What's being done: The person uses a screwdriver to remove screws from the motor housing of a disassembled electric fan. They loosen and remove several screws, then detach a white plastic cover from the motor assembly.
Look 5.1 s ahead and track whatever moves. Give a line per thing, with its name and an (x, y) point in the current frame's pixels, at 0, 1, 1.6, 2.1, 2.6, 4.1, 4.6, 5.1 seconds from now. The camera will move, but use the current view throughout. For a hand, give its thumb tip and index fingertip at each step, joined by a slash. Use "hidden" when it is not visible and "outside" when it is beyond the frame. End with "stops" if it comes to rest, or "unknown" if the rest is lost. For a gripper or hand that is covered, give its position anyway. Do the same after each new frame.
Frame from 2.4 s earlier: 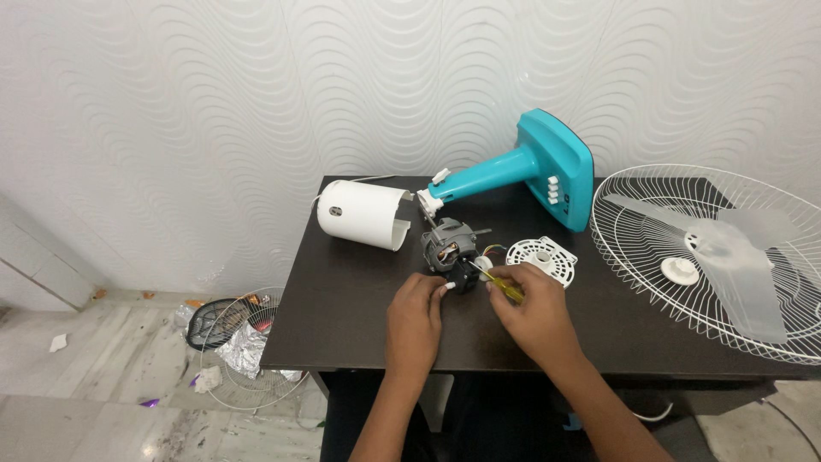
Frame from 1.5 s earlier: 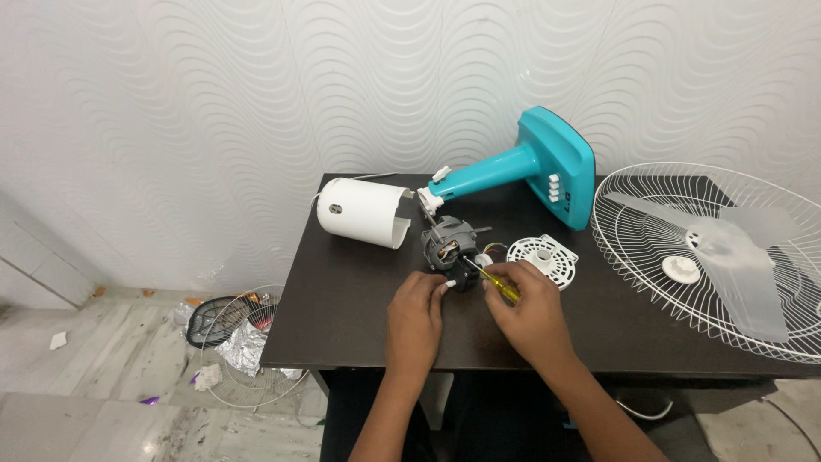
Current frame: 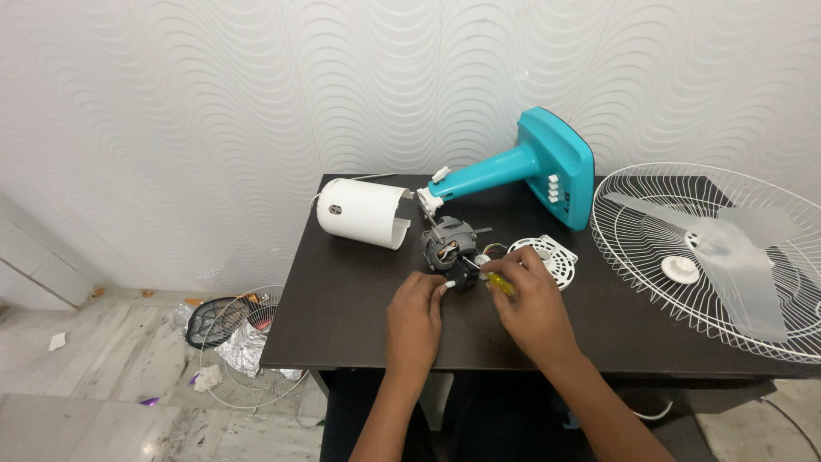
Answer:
yellow-handled screwdriver: (491, 276) (482, 255) (490, 248) (508, 286) (506, 286) stops
left hand: (442, 285)/(445, 281) (442, 286)/(445, 281) (444, 286)/(445, 282) (506, 285)/(518, 294) (498, 282)/(509, 290) (489, 281)/(506, 283) (495, 280)/(501, 290) (496, 279)/(500, 286)
right hand: (487, 285)/(487, 265) (465, 258)/(478, 258) (488, 263)/(480, 245) (516, 301)/(517, 284) (508, 296)/(508, 280) (508, 301)/(513, 279) (504, 306)/(507, 290) (512, 304)/(511, 284)

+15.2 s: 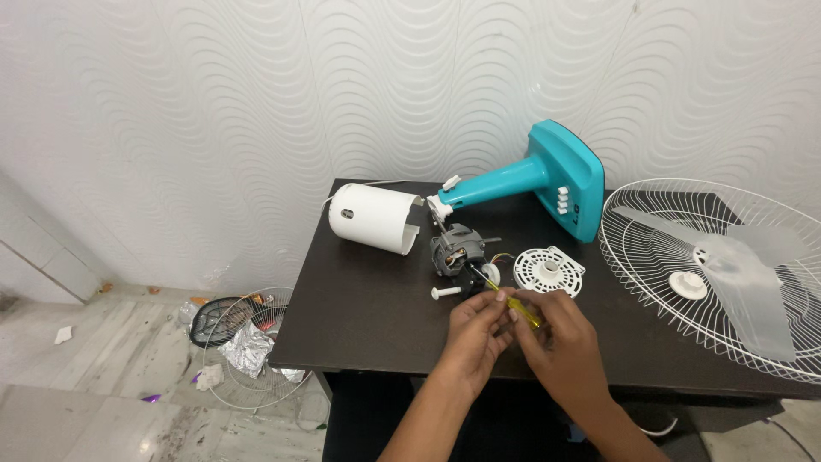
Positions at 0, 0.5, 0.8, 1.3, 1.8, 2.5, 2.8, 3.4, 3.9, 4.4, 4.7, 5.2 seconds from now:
yellow-handled screwdriver: (507, 298) (507, 300) (508, 298) (510, 298) (510, 298) (527, 286) (525, 262) (482, 258) (486, 259) (489, 260) (493, 263) (540, 304)
left hand: (502, 293)/(515, 292) (505, 290)/(511, 295) (505, 295)/(517, 288) (503, 293)/(516, 290) (503, 295)/(514, 293) (518, 308)/(519, 307) (454, 294)/(447, 285) (448, 292)/(448, 292) (448, 295)/(449, 295) (449, 294)/(450, 293) stops
right hand: (515, 317)/(518, 297) (515, 320)/(516, 300) (520, 318)/(521, 299) (520, 317)/(522, 298) (520, 318)/(521, 297) (536, 294)/(537, 279) (505, 267)/(508, 267) (466, 267)/(486, 266) (473, 273)/(488, 266) (475, 272)/(492, 266) (482, 278)/(495, 270) (517, 300)/(520, 292)

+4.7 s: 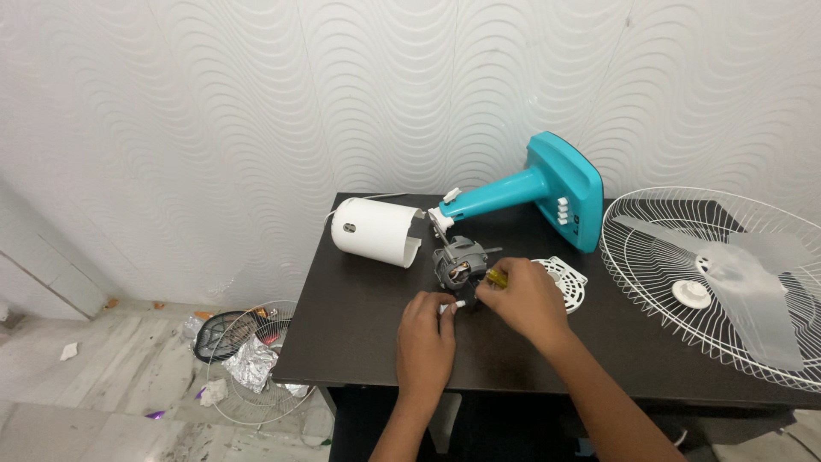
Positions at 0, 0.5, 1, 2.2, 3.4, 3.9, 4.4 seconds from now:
yellow-handled screwdriver: (494, 273) (541, 313) (541, 317) (559, 324) (557, 330) (552, 321) (538, 304)
small metal screw: hidden (521, 304) (518, 300) (652, 274) hidden hidden hidden
left hand: (451, 305)/(452, 302) (450, 304)/(452, 298) (500, 315)/(501, 304) (541, 330)/(536, 332) (542, 333)/(536, 334) (532, 323)/(528, 324) (491, 302)/(489, 296)
right hand: (483, 289)/(495, 280) (518, 310)/(521, 302) (520, 307)/(518, 296) (656, 281)/(657, 275) (649, 305)/(649, 300) (633, 269)/(632, 261) (531, 313)/(534, 304)

